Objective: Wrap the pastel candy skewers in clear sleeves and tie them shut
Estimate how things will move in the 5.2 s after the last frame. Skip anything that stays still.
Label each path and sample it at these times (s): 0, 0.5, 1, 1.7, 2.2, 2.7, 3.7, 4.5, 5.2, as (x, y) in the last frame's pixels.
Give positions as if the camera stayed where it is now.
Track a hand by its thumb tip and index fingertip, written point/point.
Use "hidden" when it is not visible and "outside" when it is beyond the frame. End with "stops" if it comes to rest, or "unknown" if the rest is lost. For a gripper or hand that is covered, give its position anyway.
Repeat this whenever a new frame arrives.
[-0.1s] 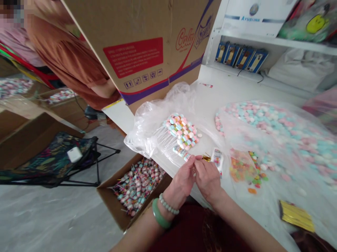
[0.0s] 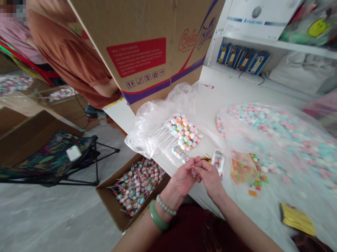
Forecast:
pastel candy skewer in printed sleeve: (182, 155) (199, 162) (192, 155) (203, 148) (206, 153) (205, 153) (209, 181) (178, 180) hidden
gold twist tie: hidden hidden (209, 155) (207, 164) (202, 165) (199, 162) (195, 181) (187, 172) hidden
left hand: (195, 159)/(201, 161) (199, 176)/(198, 189) (188, 164)/(187, 172) (201, 159)/(202, 164) (201, 163)/(200, 170) (200, 163)/(198, 169) (198, 178)/(193, 185) (187, 170)/(190, 183) (146, 187)/(152, 183)
right hand: (194, 166)/(193, 170) (192, 166)/(195, 163) (212, 154)/(210, 157) (209, 160)/(205, 162) (203, 167)/(203, 172) (204, 164)/(201, 166) (195, 185)/(199, 187) (188, 173)/(193, 178) (216, 162)/(216, 163)

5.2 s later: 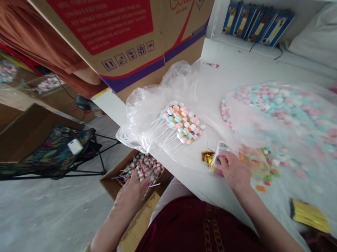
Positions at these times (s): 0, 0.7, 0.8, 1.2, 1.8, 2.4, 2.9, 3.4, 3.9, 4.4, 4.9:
pastel candy skewer: hidden hidden hidden hidden (185, 139) (197, 141) (196, 141) (198, 140) (199, 136) (207, 154) (206, 155)
clear printed sleeve: (220, 155) (217, 164) (202, 168) (153, 166) (156, 166) (171, 155) (187, 150) (193, 151) (195, 149) (187, 143) (187, 143)
left hand: (143, 185)/(150, 180) (219, 169)/(217, 162) (209, 163)/(207, 164) (158, 157)/(162, 158) (160, 154)/(159, 158) (173, 149)/(173, 150) (193, 147)/(194, 151) (194, 149)/(192, 151) (191, 144)/(190, 146) (181, 140)/(182, 142) (182, 139)/(183, 142)
right hand: (220, 157)/(219, 158) (223, 163)/(223, 154) (208, 162)/(208, 155) (170, 146)/(172, 147) (173, 144)/(173, 145) (191, 159)/(188, 158) (195, 158)/(196, 162) (200, 154)/(201, 159) (202, 150)/(202, 154) (218, 170)/(215, 171) (221, 170)/(217, 166)

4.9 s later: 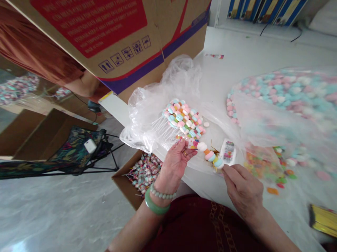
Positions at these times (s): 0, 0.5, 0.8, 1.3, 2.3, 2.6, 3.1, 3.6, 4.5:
pastel candy skewer: (211, 155) (212, 155) (212, 155) (211, 156) (210, 157) (209, 157) (204, 158) (202, 159) (195, 157)
clear printed sleeve: (189, 143) (189, 145) (188, 144) (190, 143) (187, 145) (187, 144) (194, 148) (193, 148) (185, 146)
left hand: (184, 138)/(185, 142) (184, 140)/(187, 144) (184, 142)/(186, 145) (184, 142)/(187, 146) (186, 141)/(186, 147) (188, 143)/(188, 150) (194, 145)/(196, 149) (194, 148)/(197, 149) (187, 144)/(189, 147)
right hand: (226, 172)/(222, 167) (221, 171)/(219, 172) (222, 171)/(221, 172) (225, 171)/(221, 172) (227, 172)/(223, 170) (225, 171)/(220, 170) (216, 171)/(212, 174) (212, 175)/(212, 177) (203, 170)/(204, 173)

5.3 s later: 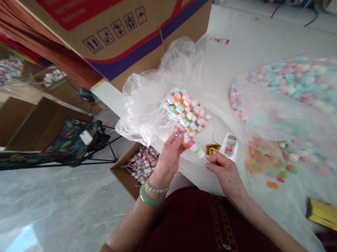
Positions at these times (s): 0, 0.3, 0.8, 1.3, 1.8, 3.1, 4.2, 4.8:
pastel candy skewer: (194, 148) (195, 147) (195, 145) (192, 147) (192, 146) (192, 147) (192, 147) (190, 154)
right hand: (207, 165)/(208, 166) (209, 163)/(209, 165) (210, 160)/(206, 164) (204, 166)/(203, 166) (201, 163)/(202, 164) (206, 158)/(203, 161) (204, 158)/(204, 162) (200, 172)/(200, 173)

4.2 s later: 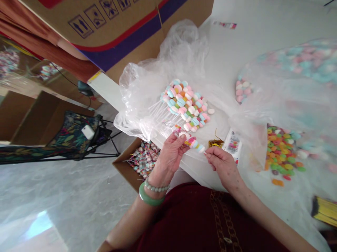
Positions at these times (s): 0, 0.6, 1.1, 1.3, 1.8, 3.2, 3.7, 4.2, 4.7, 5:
pastel candy skewer: (194, 143) (191, 150) (188, 154) (184, 154) (183, 148) (182, 147) (183, 146) stops
clear printed sleeve: (182, 134) (181, 139) (175, 148) (171, 146) (170, 138) (170, 140) (174, 138) (175, 136) stops
left hand: (187, 135)/(185, 132) (184, 137)/(185, 133) (182, 150)/(183, 145) (175, 146)/(178, 143) (177, 140)/(181, 139) (175, 134)/(173, 135) (173, 134)/(179, 141) (176, 136)/(178, 138) (177, 136)/(178, 140) (180, 139)/(180, 145)
right hand: (206, 155)/(206, 158) (202, 169)/(201, 170) (201, 169)/(200, 174) (199, 170)/(194, 172) (191, 164)/(193, 169) (201, 158)/(199, 164) (197, 161)/(196, 165) stops

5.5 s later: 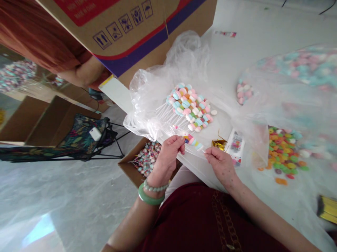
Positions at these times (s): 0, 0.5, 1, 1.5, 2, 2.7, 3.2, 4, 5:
pastel candy skewer: (193, 141) (189, 140) (196, 144) (195, 141) (182, 142) (200, 141) (195, 135) (198, 132) (203, 176)
clear printed sleeve: (183, 135) (183, 133) (192, 138) (193, 139) (180, 141) (200, 139) (196, 133) (199, 131) (205, 176)
gold twist tie: hidden hidden hidden hidden hidden hidden hidden (220, 128) (189, 173)
left hand: (186, 138)/(184, 146) (172, 126)/(183, 126) (193, 137)/(199, 136) (207, 146)/(207, 143) (195, 141)/(200, 146) (202, 156)/(204, 167) (192, 147)/(191, 153) (195, 146)/(196, 151) (191, 171)/(187, 177)
right hand: (206, 154)/(206, 160) (204, 156)/(204, 161) (201, 152)/(201, 159) (206, 152)/(201, 142) (198, 159)/(195, 150) (197, 152)/(199, 144) (222, 134)/(219, 139) (225, 134)/(221, 137) unknown

